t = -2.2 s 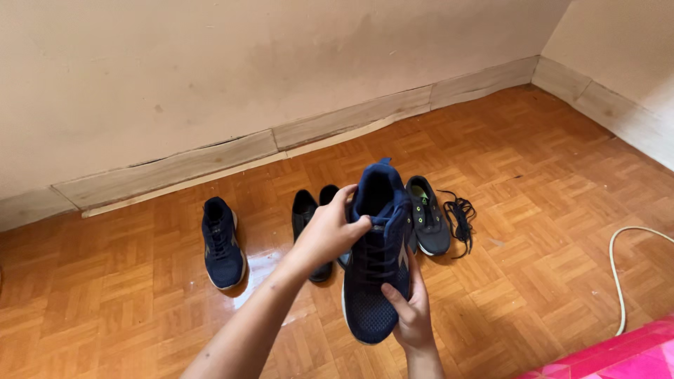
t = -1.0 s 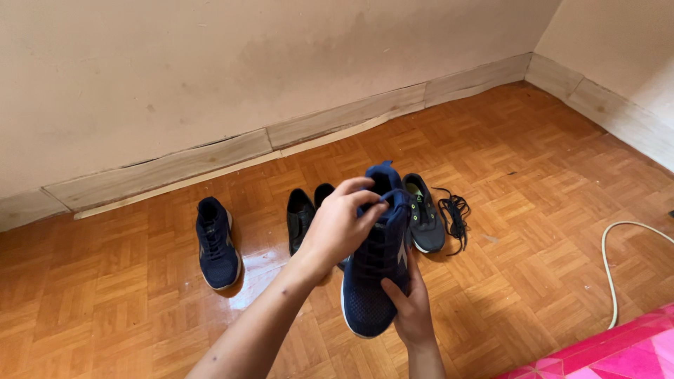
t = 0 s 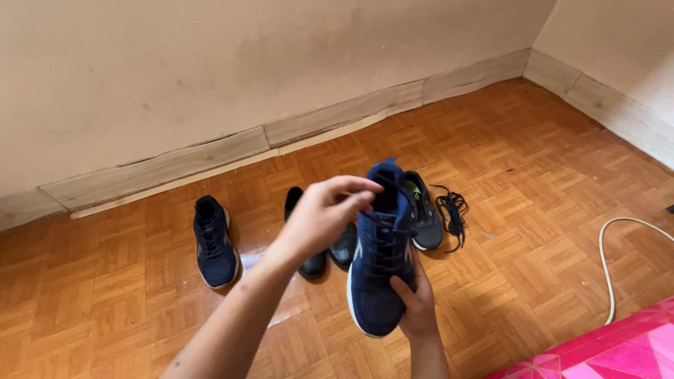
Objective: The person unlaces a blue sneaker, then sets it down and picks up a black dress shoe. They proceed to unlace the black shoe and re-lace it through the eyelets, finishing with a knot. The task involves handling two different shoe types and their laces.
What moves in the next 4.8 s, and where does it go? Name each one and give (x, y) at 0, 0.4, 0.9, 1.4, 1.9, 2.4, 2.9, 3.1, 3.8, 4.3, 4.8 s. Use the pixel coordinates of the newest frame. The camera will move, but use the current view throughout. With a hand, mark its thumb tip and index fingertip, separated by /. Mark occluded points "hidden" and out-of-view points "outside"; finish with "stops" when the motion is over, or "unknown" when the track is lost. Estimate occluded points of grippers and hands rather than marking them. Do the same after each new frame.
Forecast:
navy blue sneaker: (380, 253) (388, 249) (387, 250) (389, 250) (385, 253) (380, 256) (375, 259) (371, 260) (369, 256) (379, 257) (367, 262)
navy blue shoelace: (388, 216) (312, 187) (261, 219) (357, 263) (368, 255) (373, 245) (360, 251) (358, 253) (347, 240) (296, 159) (273, 171)
left hand: (370, 195)/(378, 189) (232, 127)/(235, 108) (239, 142)/(244, 121) (355, 231)/(352, 224) (359, 232)/(353, 233) (359, 231)/(354, 216) (356, 246)/(351, 228) (354, 238)/(341, 236) (336, 182)/(335, 186) (203, 69)/(208, 70) (158, 77)/(161, 79)
right hand: (391, 279)/(400, 241) (399, 273)/(406, 239) (397, 274)/(406, 240) (398, 276)/(409, 242) (393, 281)/(403, 245) (388, 283)/(400, 246) (384, 288)/(402, 243) (379, 291)/(398, 245) (375, 282)/(386, 248) (389, 282)/(396, 247) (381, 288)/(387, 247)

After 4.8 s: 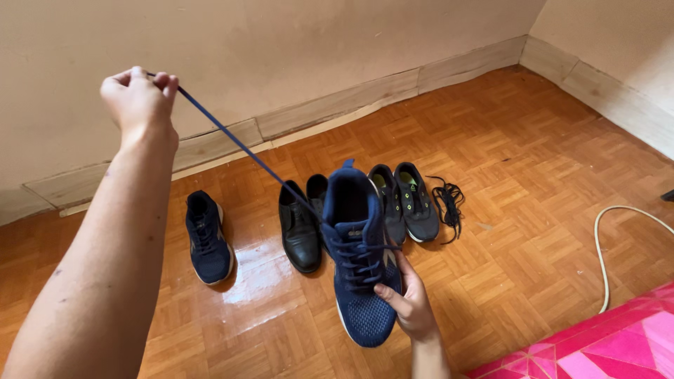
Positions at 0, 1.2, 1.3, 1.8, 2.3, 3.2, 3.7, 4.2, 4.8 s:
navy blue sneaker: (360, 258) (326, 293) (321, 301) (279, 333) (252, 357) outside outside outside (269, 367)
navy blue shoelace: (263, 165) (362, 282) (366, 286) (390, 328) outside outside outside outside outside
left hand: (136, 69)/(140, 71) (283, 251)/(328, 251) (280, 255)/(322, 251) (220, 280)/(286, 271) (166, 292)/(262, 274) (159, 307)/(261, 281) (175, 310)/(273, 298) (185, 314)/(273, 306) (204, 312)/(284, 298)
right hand: (375, 284)/(381, 242) (411, 258)/(386, 241) (423, 251)/(405, 246) (568, 278)/(573, 222) outside outside outside outside outside

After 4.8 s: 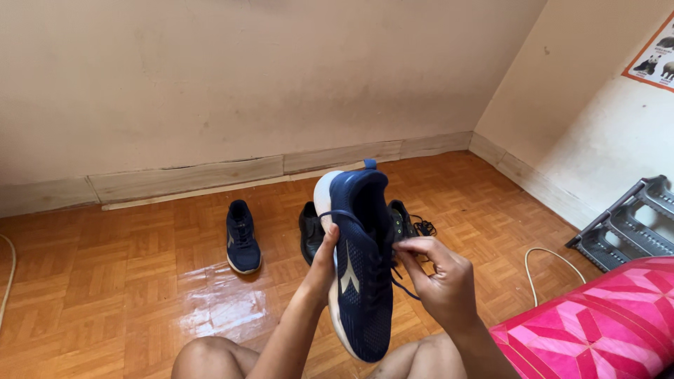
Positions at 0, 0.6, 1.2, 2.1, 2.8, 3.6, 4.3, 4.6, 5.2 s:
navy blue sneaker: (358, 265) (364, 282) (366, 291) (365, 309) (358, 294) (349, 300) (344, 315) (341, 312) (338, 304)
navy blue shoelace: (393, 272) (401, 299) (421, 316) (461, 171) (364, 284) (360, 269) (377, 252) (394, 225) (357, 271)
left hand: (332, 228)/(364, 233) (350, 234)/(378, 241) (353, 236)/(381, 250) (343, 251)/(375, 254) (323, 241)/(375, 253) (334, 245)/(359, 250) (327, 261)/(353, 262) (328, 259)/(360, 266) (327, 253)/(361, 267)
right hand: (399, 252)/(402, 242) (407, 278)/(403, 259) (401, 286)/(403, 277) (545, 37)/(548, 42) (389, 249)/(390, 223) (372, 258)/(369, 248) (395, 211)/(393, 215) (417, 181)/(416, 183) (369, 275)/(362, 245)

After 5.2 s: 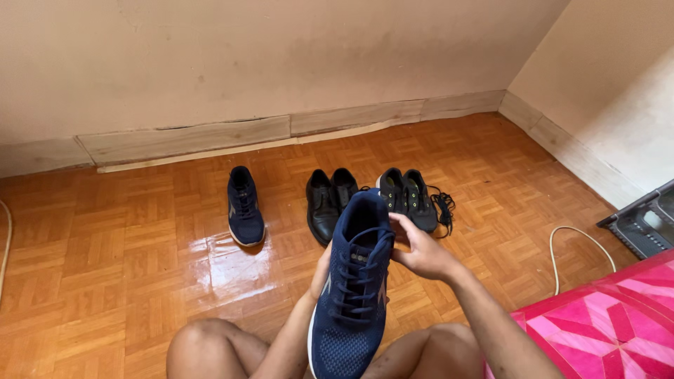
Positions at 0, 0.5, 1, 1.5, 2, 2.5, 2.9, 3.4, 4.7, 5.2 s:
navy blue sneaker: (353, 286) (342, 284) (362, 299) (358, 300) (367, 308) (366, 310) (366, 313) (363, 313) (363, 310) (363, 305)
navy blue shoelace: (374, 247) (402, 236) (419, 241) (380, 262) (379, 293) (377, 300) (378, 304) (375, 306) (378, 301) (380, 280)
left hand: (342, 229)/(380, 247) (329, 227)/(359, 234) (348, 241)/(380, 243) (344, 244)/(367, 236) (353, 253)/(380, 254) (355, 252)/(377, 253) (358, 255)/(382, 257) (358, 256)/(380, 256) (352, 248)/(380, 256) (346, 247)/(378, 256)
right hand: (388, 252)/(382, 218) (452, 239)/(453, 253) (488, 164)/(475, 180) (386, 258)/(408, 254) (383, 241)/(393, 243) (377, 268)/(371, 264) (401, 269)/(378, 271) (397, 271)/(375, 270) (382, 283)/(386, 272) (385, 283)/(387, 275)

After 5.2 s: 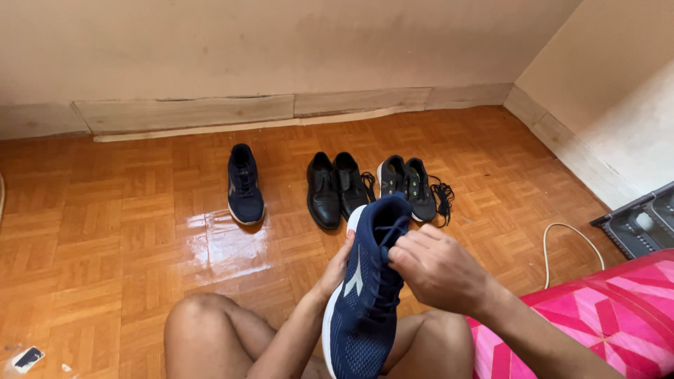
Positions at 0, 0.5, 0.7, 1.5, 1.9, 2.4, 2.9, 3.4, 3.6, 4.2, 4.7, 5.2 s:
navy blue sneaker: (365, 290) (374, 290) (373, 288) (376, 194) (392, 183) (378, 179) (311, 163) (276, 163) (273, 167) (275, 139) (265, 162) (268, 170)
navy blue sneaker: (245, 185) (245, 185) (245, 185) (245, 185) (245, 185) (245, 185) (245, 185) (248, 193) (248, 191) (245, 148) (233, 177) (238, 179)
navy blue shoelace: (388, 263) (393, 283) (390, 285) (375, 180) (395, 171) (383, 168) (320, 162) (279, 162) (278, 165) (275, 135) (267, 161) (269, 171)
left hand: (350, 232)/(382, 242) (352, 234)/(382, 236) (351, 231)/(383, 232) (342, 161)/(381, 158) (347, 147)/(387, 144) (325, 152)/(358, 135) (274, 163)/(289, 160) (256, 222)/(237, 231) (264, 221)/(246, 221) (247, 180)/(238, 178) (239, 216)/(230, 212) (239, 222)/(225, 219)
right hand: (393, 266)/(396, 258) (397, 247)/(400, 237) (393, 245)/(394, 232) (365, 291)/(402, 246) (396, 277)/(431, 238) (405, 274)/(431, 235) (343, 224)/(352, 208) (296, 204)/(305, 197) (295, 205)/(303, 200) (292, 176)/(301, 173) (279, 203)/(288, 195) (282, 223)/(290, 215)

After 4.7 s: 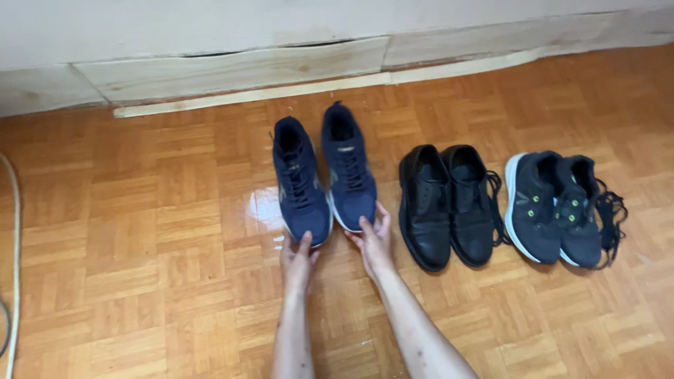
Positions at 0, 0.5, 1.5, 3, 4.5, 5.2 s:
navy blue sneaker: (349, 168) (347, 177) (351, 183) stops
navy blue shoelace: (352, 168) (349, 179) (353, 187) stops
black leather dress shoe: (425, 207) (425, 207) (447, 216) (425, 206) (425, 206) (416, 208)
bundle of black shoelaces: (496, 208) (496, 208) (496, 208) (495, 199) (510, 276) (479, 253)
left hand: (308, 232)/(296, 219) (307, 236)/(290, 227) (440, 256)/(420, 258) (417, 254)/(433, 268) (516, 253)/(487, 265) (426, 246)/(411, 252)
right hand: (363, 218)/(375, 202) (363, 239)/(373, 224) (494, 281)/(491, 277) (491, 217)/(499, 213) (483, 267)/(476, 269) (468, 234)/(458, 228)

